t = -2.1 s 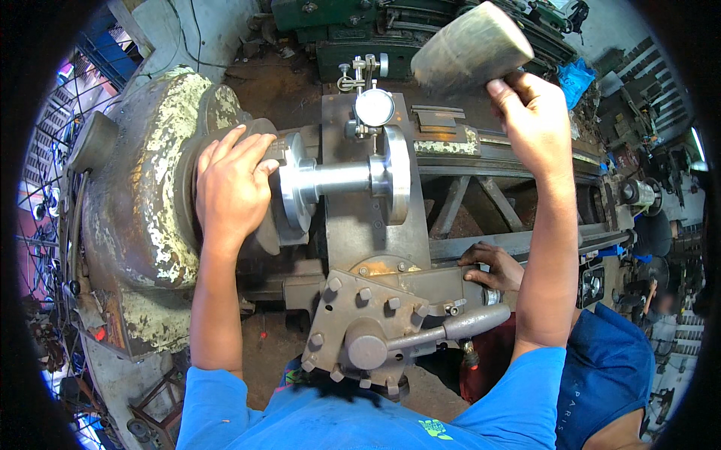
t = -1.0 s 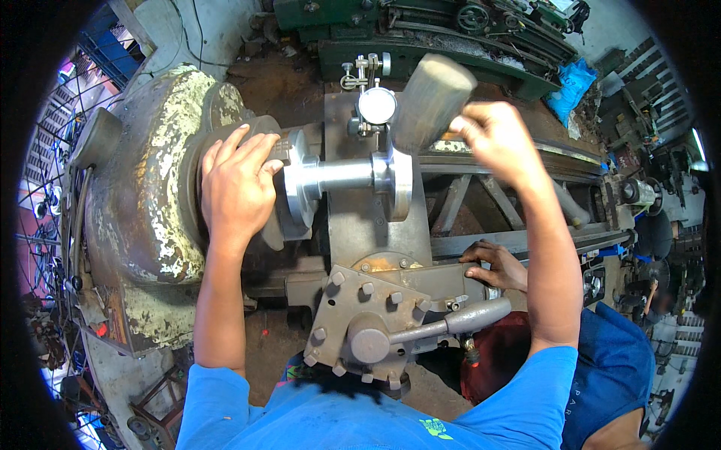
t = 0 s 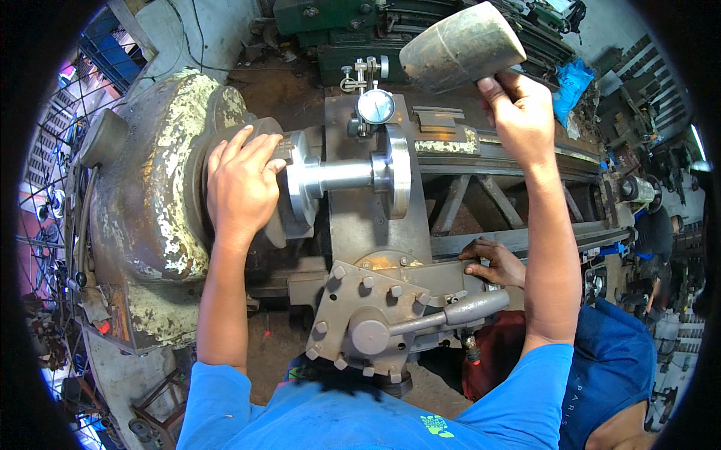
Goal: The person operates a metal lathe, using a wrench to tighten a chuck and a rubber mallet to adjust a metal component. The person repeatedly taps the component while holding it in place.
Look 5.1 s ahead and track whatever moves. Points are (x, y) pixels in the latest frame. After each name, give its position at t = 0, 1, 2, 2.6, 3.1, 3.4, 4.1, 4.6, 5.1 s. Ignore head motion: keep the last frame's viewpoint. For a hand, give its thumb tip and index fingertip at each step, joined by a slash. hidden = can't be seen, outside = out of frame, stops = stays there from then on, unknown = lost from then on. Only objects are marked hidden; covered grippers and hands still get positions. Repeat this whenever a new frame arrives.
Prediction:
rubber mallet: (464, 51) (358, 286) stops
left hand: (272, 162)/(275, 137) (272, 162)/(274, 137) (251, 195)/(250, 180) (280, 173)/(276, 146) (275, 173)/(269, 174) (265, 130)/(258, 125) (278, 173)/(276, 151) (271, 183)/(267, 184) (280, 109)/(273, 93)
right hand: (475, 86)/(474, 87) (405, 303)/(406, 280) stops

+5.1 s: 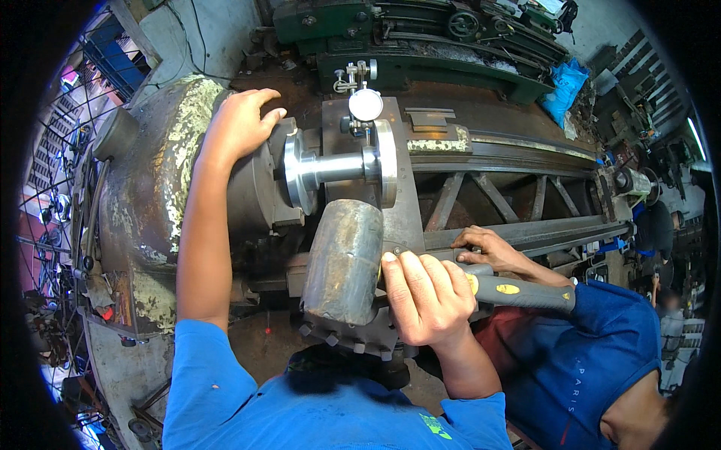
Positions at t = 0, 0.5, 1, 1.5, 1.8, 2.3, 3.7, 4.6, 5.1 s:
rubber mallet: (347, 264) (410, 216) (427, 96) (433, 76) (425, 85) (441, 70) (425, 95) (312, 277) (315, 272)
left hand: (279, 109)/(273, 95) (286, 135)/(281, 123) (282, 148)/(276, 131) (284, 152)/(278, 135) (284, 152)/(278, 134) (283, 152)/(277, 134) (283, 153)/(277, 134) (283, 150)/(277, 133) (282, 158)/(276, 138)
right hand: (394, 280)/(392, 255) (445, 224)/(442, 205) (443, 110)/(452, 116) (448, 96)/(455, 100) (446, 98)/(454, 102) (452, 97)/(456, 100) (444, 105)/(447, 99) (367, 297)/(360, 259) (361, 289)/(357, 266)

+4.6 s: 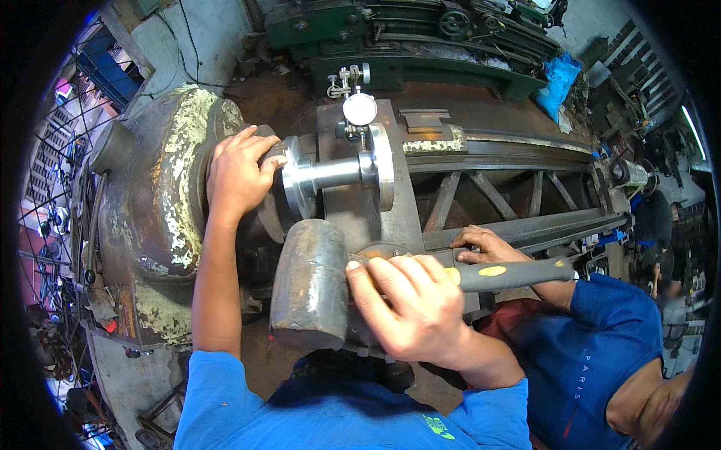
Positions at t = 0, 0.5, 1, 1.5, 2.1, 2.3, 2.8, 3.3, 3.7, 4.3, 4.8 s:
rubber mallet: (313, 283) (317, 278) (318, 281) (318, 281) (318, 280) (317, 281) (318, 280) (318, 280) (321, 285) (348, 281) (337, 274)
left hand: (279, 158)/(272, 140) (278, 165)/(271, 146) (275, 220)/(272, 204) (244, 201)/(246, 194) (257, 149)/(252, 132) (261, 162)/(259, 138) (266, 211)/(259, 195) (272, 156)/(273, 137) (281, 195)/(280, 176) (263, 166)/(262, 146) (281, 159)/(273, 138)
right hand: (369, 301)/(360, 264) (362, 294)/(357, 271) (362, 291)/(360, 273) (363, 291)/(361, 274) (360, 291)/(360, 272) (364, 288)/(361, 273) (364, 288)/(361, 273) (365, 287)/(362, 272) (371, 293)/(363, 264) (392, 266)/(386, 246) (393, 272)/(387, 253)

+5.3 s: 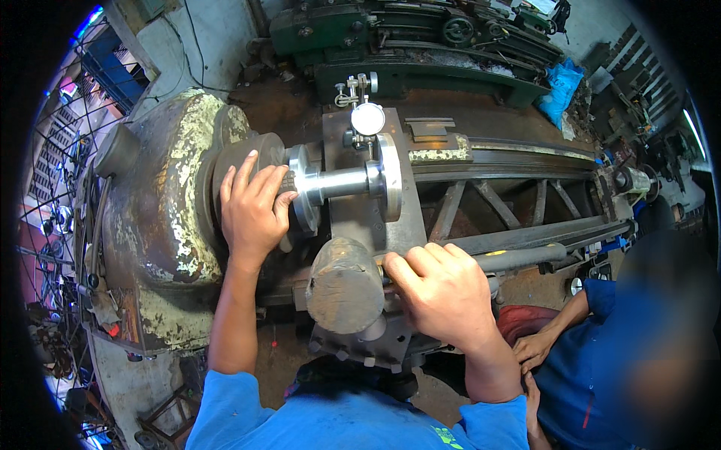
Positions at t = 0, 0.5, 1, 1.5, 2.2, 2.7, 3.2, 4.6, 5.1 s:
rubber mallet: (346, 286) (459, 89) (439, 103) (434, 101) (448, 69) (436, 94) (431, 102) (462, 84) (370, 247)
left hand: (290, 191)/(282, 167) (294, 212)/(286, 189) (290, 197)/(284, 173) (286, 172)/(281, 153) (292, 202)/(286, 180) (292, 203)/(285, 181) unknown
right hand: (402, 285)/(395, 264) (485, 124)/(485, 121) (458, 126)/(463, 122) (451, 124)/(457, 122) (468, 100)/(471, 97) (460, 115)/(459, 109) (455, 126)/(449, 109) (488, 131)/(487, 107) (422, 268)/(412, 230)

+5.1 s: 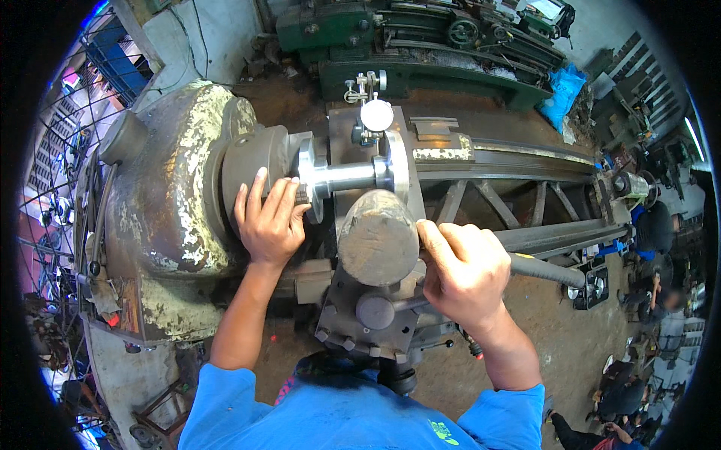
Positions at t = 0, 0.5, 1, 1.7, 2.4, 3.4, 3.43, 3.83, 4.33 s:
rubber mallet: (379, 238) (375, 247) (375, 247) (375, 248) (374, 251) stops
left hand: (301, 203)/(294, 179) (286, 278)/(292, 267) (273, 229)/(278, 216) (302, 135)/(293, 128) (300, 279)/(311, 262) (289, 278)/(295, 267) (289, 276)/(295, 264) (257, 190)/(265, 175) (288, 151)/(280, 130)
right hand: (428, 260)/(420, 222) (423, 264)/(418, 231) (423, 266)/(418, 232) (425, 265)/(418, 232) (421, 262)/(416, 232) (421, 263)/(416, 235) stops

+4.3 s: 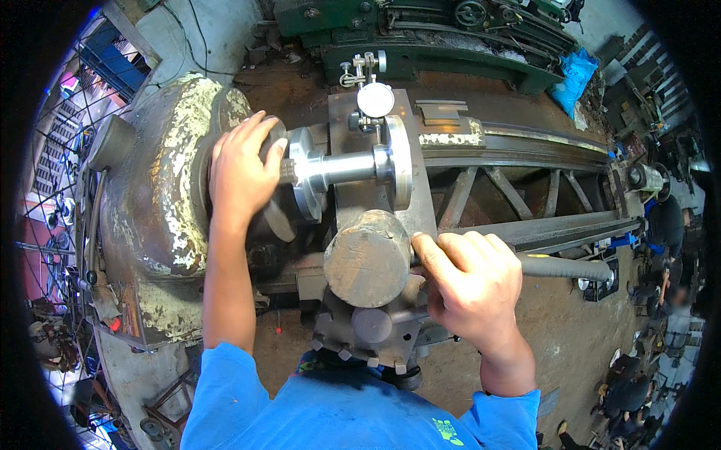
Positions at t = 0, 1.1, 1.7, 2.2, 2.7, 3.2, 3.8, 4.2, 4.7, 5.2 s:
rubber mallet: (368, 259) (371, 267) (370, 265) (370, 263) (377, 261) (372, 260) (374, 257) (512, 169) (436, 236) (431, 234)
left hand: (279, 143)/(271, 121) (271, 123)/(259, 109) (269, 193)/(247, 160) (290, 249)/(265, 236) (278, 102)/(271, 78) (288, 126)/(286, 113) (286, 140)/(284, 122) (284, 161)/(283, 139) (295, 233)/(293, 215) (261, 202)/(261, 187)
right hand: (436, 278)/(421, 241) (432, 286)/(421, 241) (439, 285)/(423, 241) (432, 284)/(423, 241) (440, 281)/(426, 239) (442, 278)/(425, 241) (434, 276)/(425, 236) (524, 209)/(530, 202) (469, 264)/(466, 231) (464, 260)/(464, 231)

